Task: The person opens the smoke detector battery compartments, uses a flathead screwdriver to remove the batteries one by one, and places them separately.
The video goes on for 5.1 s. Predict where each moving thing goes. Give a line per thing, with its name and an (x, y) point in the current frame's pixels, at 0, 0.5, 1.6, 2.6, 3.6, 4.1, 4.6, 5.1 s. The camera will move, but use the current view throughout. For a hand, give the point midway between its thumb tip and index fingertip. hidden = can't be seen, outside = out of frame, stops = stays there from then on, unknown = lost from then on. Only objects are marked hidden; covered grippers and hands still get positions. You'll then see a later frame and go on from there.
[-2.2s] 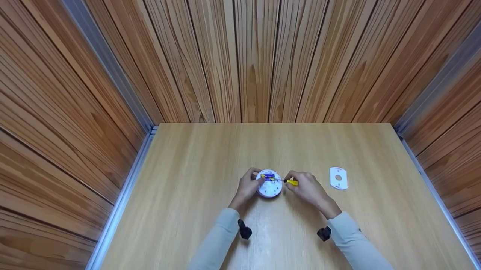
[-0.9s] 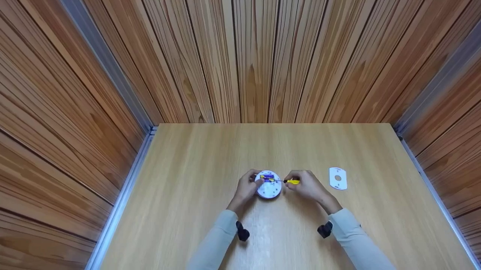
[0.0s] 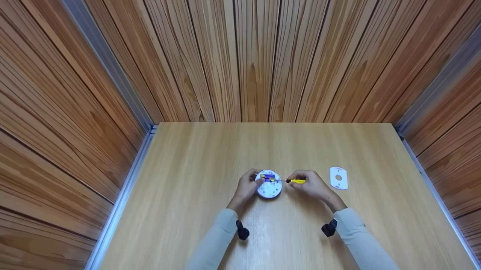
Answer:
yellow-handled screwdriver: (294, 181) (287, 181) (287, 181) (294, 179) (288, 181) (290, 179) (296, 174) (308, 168)
right hand: (292, 182) (287, 182) (286, 183) (292, 182) (287, 183) (289, 181) (295, 175) (308, 168)

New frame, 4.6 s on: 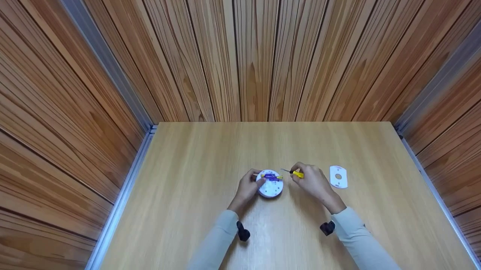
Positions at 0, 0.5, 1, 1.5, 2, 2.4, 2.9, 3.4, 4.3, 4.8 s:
yellow-handled screwdriver: (296, 173) (307, 167) (316, 167) (317, 170) (315, 173) (314, 175) (314, 177) (313, 175) hidden hidden
right hand: (295, 175) (308, 167) (319, 167) (320, 171) (320, 175) (318, 178) (318, 179) (318, 176) (293, 169) (286, 171)

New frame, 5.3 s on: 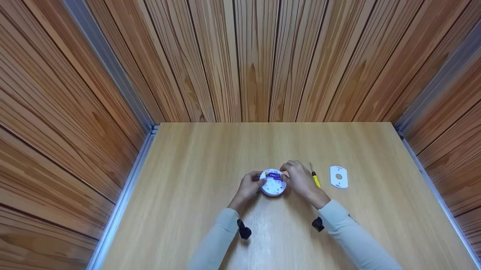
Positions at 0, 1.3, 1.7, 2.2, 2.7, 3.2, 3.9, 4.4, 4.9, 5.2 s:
purple and gold battery: (278, 178) (278, 178) (277, 178) (278, 178) (282, 175) (286, 167) (292, 160) (295, 155) (296, 152) (297, 152)
right hand: (285, 174) (283, 179) (283, 179) (284, 179) (286, 176) (288, 170) (295, 161) (298, 156) (300, 154) (301, 153)

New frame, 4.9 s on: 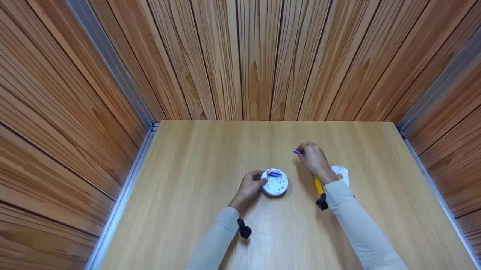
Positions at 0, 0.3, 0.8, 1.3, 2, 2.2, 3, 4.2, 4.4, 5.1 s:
purple and gold battery: (298, 151) (298, 151) (298, 154) (298, 157) (298, 160) stops
right hand: (302, 153) (302, 152) (302, 154) (301, 159) (303, 161) (303, 161) (305, 155) (288, 151) (284, 152) (274, 159)

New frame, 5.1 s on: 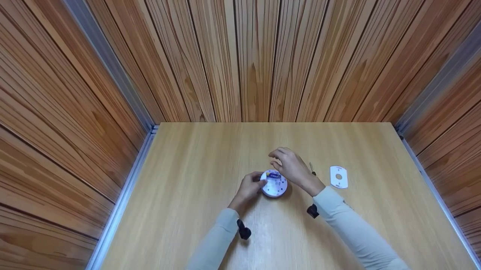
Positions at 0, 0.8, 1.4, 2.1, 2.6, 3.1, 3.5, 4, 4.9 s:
purple and gold battery: (274, 175) (272, 175) (272, 175) (271, 175) (271, 173) (273, 169) (277, 164) (282, 162) (293, 160)
right hand: (273, 160) (273, 172) (274, 175) (274, 175) (274, 175) (274, 171) (278, 165) (283, 162) (296, 159)

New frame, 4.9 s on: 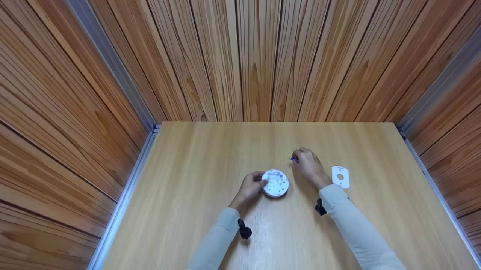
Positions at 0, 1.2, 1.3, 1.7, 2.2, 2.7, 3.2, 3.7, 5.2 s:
right hand: (297, 159) (303, 163) (302, 163) (303, 163) (308, 159) (318, 157) (323, 158) (331, 162) (349, 177)

